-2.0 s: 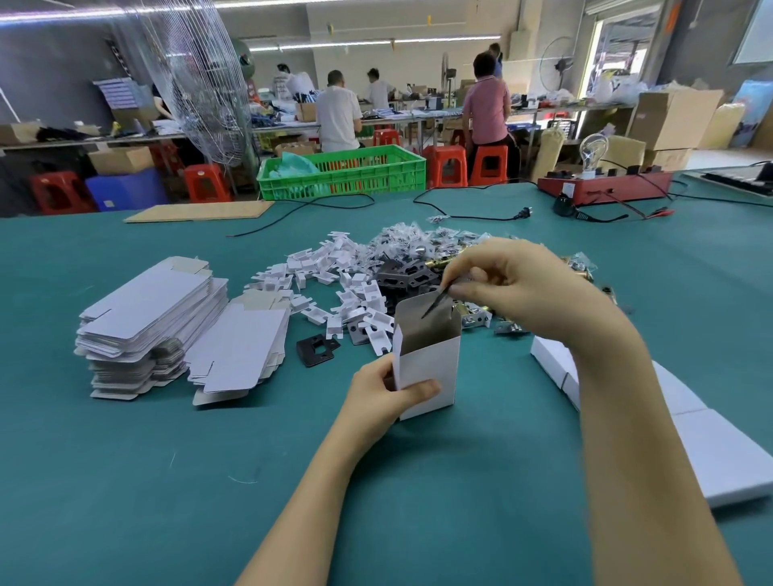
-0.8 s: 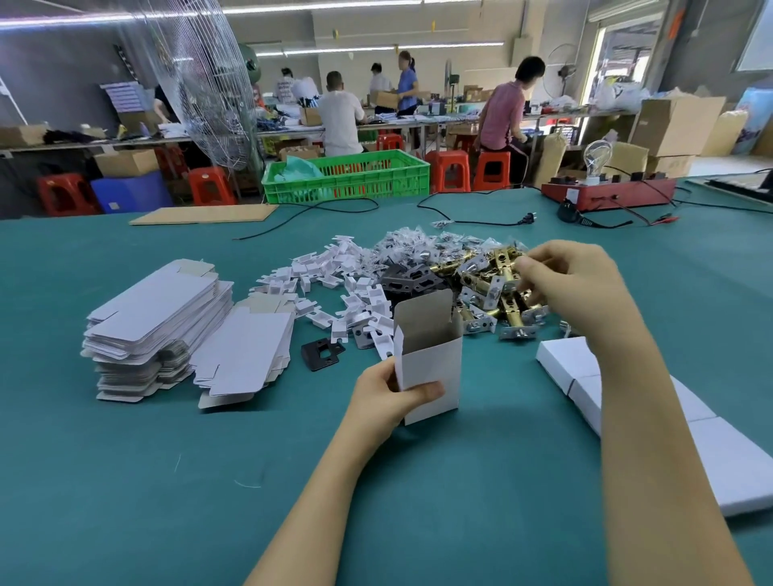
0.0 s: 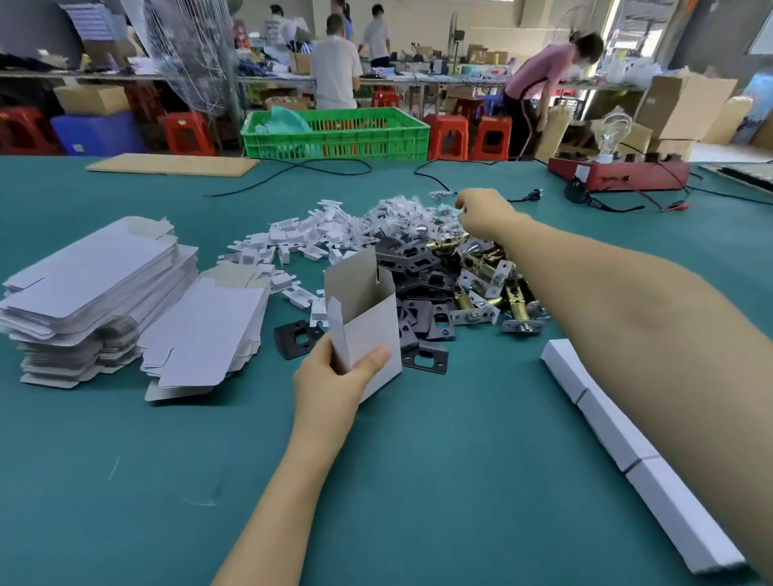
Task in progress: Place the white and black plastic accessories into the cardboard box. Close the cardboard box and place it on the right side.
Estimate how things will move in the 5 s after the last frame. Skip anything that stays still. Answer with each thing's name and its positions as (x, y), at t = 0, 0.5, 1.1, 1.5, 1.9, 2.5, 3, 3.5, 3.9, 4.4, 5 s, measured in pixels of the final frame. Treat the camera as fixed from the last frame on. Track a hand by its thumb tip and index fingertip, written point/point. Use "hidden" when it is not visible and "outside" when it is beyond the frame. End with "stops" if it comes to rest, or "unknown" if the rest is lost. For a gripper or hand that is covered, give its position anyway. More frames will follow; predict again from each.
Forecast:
white cardboard box: (365, 331) (371, 329) (368, 327) (368, 328) (375, 336) (412, 358) (409, 355) (418, 361) (419, 367) (417, 366) (420, 377)
small clear accessory bag: hidden hidden hidden (474, 217) (482, 285) (420, 301) hidden hidden hidden hidden hidden
left hand: (384, 347)/(370, 331) (388, 352)/(373, 331) (388, 351)/(372, 328) (388, 351)/(373, 332) (393, 356)/(380, 337) (427, 383)/(423, 346) (421, 372)/(418, 342) (431, 372)/(419, 323) (402, 324)/(426, 320) (393, 327)/(414, 302) (390, 327)/(421, 325)
right hand: (471, 212)/(463, 210) (468, 231)/(446, 226) (474, 233)/(467, 236) (477, 206)/(488, 212) (494, 277)/(500, 277) (427, 288)/(421, 280) (456, 240)/(446, 257) (457, 312)/(411, 312) (453, 314)/(397, 318) (444, 315)/(399, 313) (441, 327)/(434, 324)

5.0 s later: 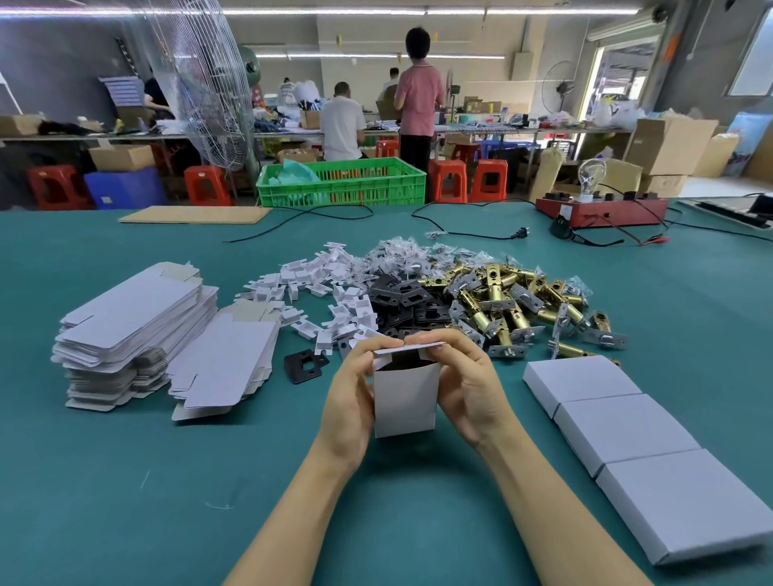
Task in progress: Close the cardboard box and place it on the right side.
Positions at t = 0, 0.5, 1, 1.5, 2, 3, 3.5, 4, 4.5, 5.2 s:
white cardboard box: (406, 391) (408, 388) (399, 387) (397, 392) (397, 393) (398, 371) (410, 406) (436, 385) (578, 348) (563, 363)
left hand: (381, 349)/(406, 347) (380, 346)/(394, 333) (373, 339)/(384, 333) (376, 344)/(386, 340) (378, 351)/(388, 350) (398, 370)/(373, 329) (398, 375)/(400, 361) (375, 354)/(394, 376) (384, 357)/(399, 378) (394, 365)/(407, 385)
right hand: (424, 349)/(417, 346) (417, 350)/(418, 335) (407, 341)/(403, 334) (415, 343)/(408, 334) (418, 347)/(409, 342) (405, 352)/(423, 322) (395, 435)/(389, 349) (416, 407)/(439, 339) (557, 346)/(606, 331) (536, 361)/(581, 339)

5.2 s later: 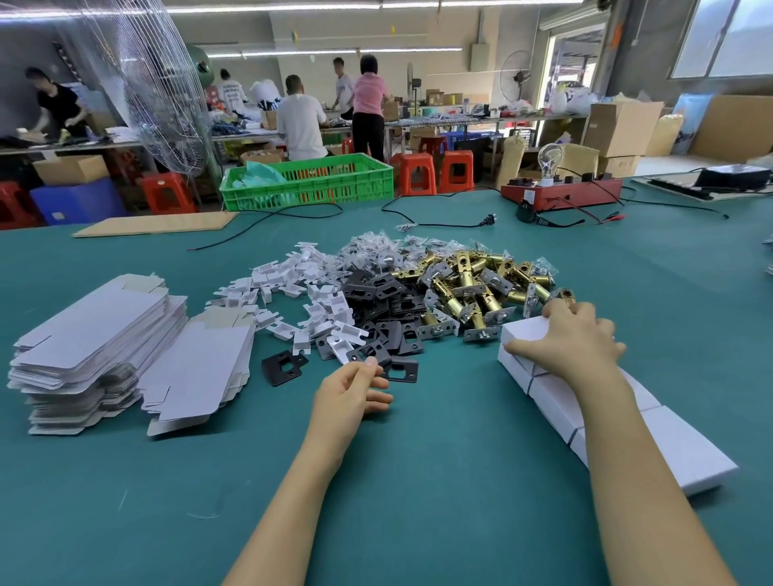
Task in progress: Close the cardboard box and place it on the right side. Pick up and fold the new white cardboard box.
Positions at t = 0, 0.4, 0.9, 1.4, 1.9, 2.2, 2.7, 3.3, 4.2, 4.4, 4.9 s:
white cardboard box: (531, 340) (531, 334) (555, 341) stops
white cardboard box: (201, 361) (201, 361) (201, 361) (201, 361) (201, 359) (201, 359) (392, 335) (386, 332) (367, 324) (362, 324) (348, 328)
left hand: (371, 358)/(385, 375) (374, 361)/(385, 371) (316, 358)/(326, 354) (221, 391)/(196, 375) (222, 382)/(212, 384) (186, 387)/(199, 384) (345, 366)/(357, 364) (366, 370)/(354, 339) (364, 356)/(353, 340) (349, 349)/(320, 318) (353, 347)/(333, 322)
right hand: (506, 340)/(547, 316) (495, 329)/(546, 314) (439, 342)/(440, 356) (445, 356)/(444, 371) (445, 351)/(442, 365) (445, 350)/(442, 364) (403, 347)/(408, 335) (381, 379)/(404, 317) (372, 384)/(407, 309) (378, 374)/(405, 305) (397, 375)/(386, 313)

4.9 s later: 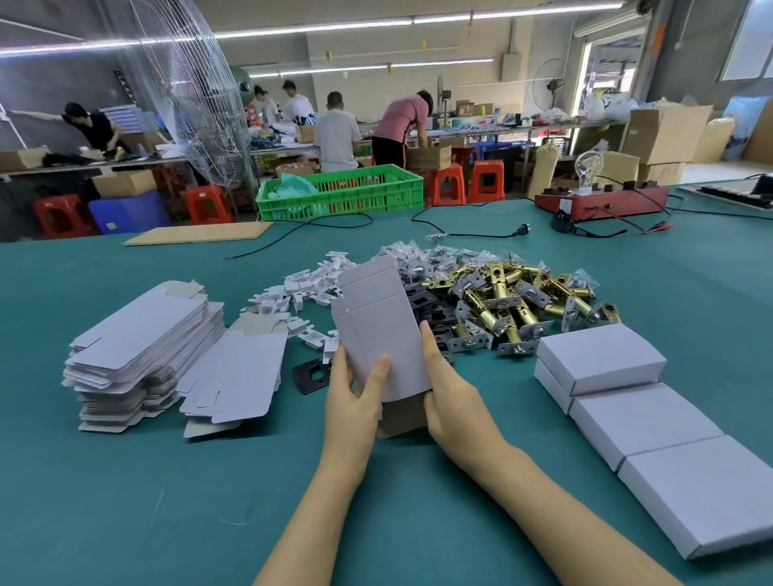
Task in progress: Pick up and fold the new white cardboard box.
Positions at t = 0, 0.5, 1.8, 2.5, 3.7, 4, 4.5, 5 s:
white cardboard box: (382, 338) (383, 341) (382, 333) (421, 336) (421, 360) (407, 367) (414, 374) (413, 381)
left hand: (386, 357)/(366, 331) (385, 356)/(380, 334) (383, 334)/(373, 323) (400, 334)/(381, 312) (390, 339)/(396, 313) (377, 324)/(384, 330) (388, 332)/(382, 304) (379, 325)/(400, 318)
right hand: (430, 387)/(421, 323) (417, 399)/(406, 328) (414, 354)/(423, 303) (405, 348)/(408, 325) (458, 317)/(422, 317) (444, 319)/(410, 335) (432, 323)/(413, 318) (438, 318)/(415, 314)

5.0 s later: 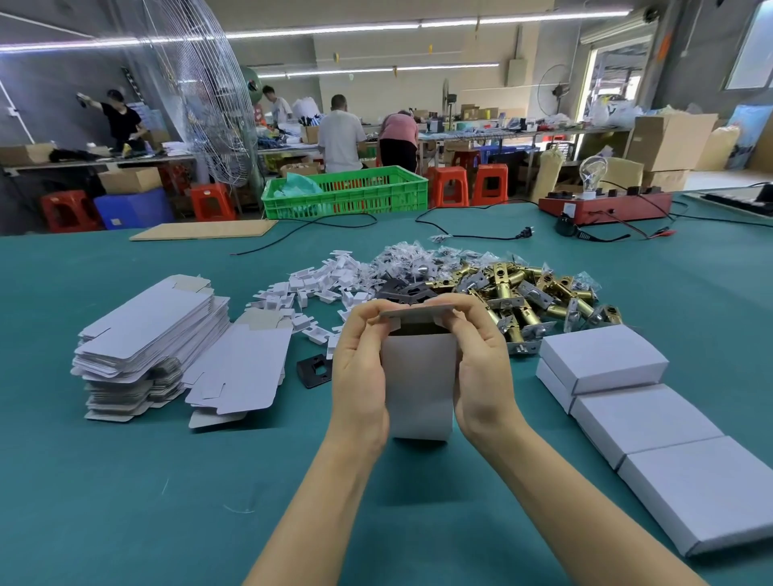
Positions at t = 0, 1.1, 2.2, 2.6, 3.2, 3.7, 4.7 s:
white cardboard box: (419, 375) (425, 373) (424, 379) (424, 380) (405, 379) (405, 352) (397, 364)
left hand: (386, 320)/(408, 312) (405, 313)/(411, 299) (400, 319)/(419, 318) (401, 326)/(422, 326) (367, 325)/(380, 314) (404, 334)/(401, 319) (371, 341)/(387, 324)
right hand: (445, 314)/(423, 309) (442, 314)/(432, 300) (443, 309)/(429, 310) (443, 321)/(425, 312) (421, 299)/(417, 352) (415, 321)/(401, 335) (410, 327)/(404, 327)

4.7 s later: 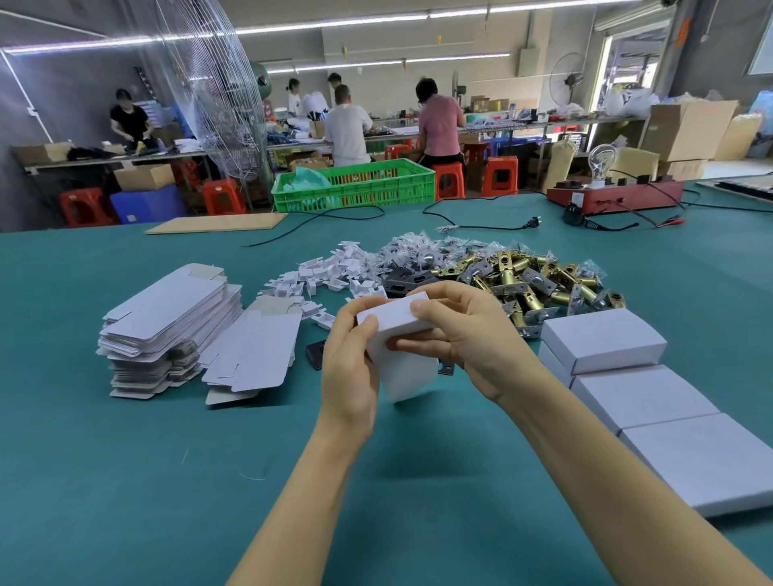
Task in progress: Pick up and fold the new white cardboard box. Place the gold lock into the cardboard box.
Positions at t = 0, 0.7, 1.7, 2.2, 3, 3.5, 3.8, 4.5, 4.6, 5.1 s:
white cardboard box: (400, 341) (406, 297) (409, 356) (410, 355) (410, 355) (423, 366) (423, 364) stops
gold lock latch: hidden hidden hidden hidden (511, 292) (445, 274) (431, 295) (428, 318) (428, 327) (417, 337)
left hand: (374, 318)/(390, 303) (396, 340)/(398, 324) (420, 376)/(406, 338) (424, 377)/(413, 353) (421, 375)/(413, 349) (433, 385)/(426, 361) (433, 383)/(429, 356) stops
right hand: (412, 306)/(406, 306) (418, 337)/(418, 295) (486, 304)/(479, 309) (490, 297)/(483, 293) (507, 285)/(518, 267) (452, 280)/(461, 244) (435, 296)/(435, 267) (434, 318)/(429, 295) (437, 320)/(433, 313) (444, 309)/(431, 309)

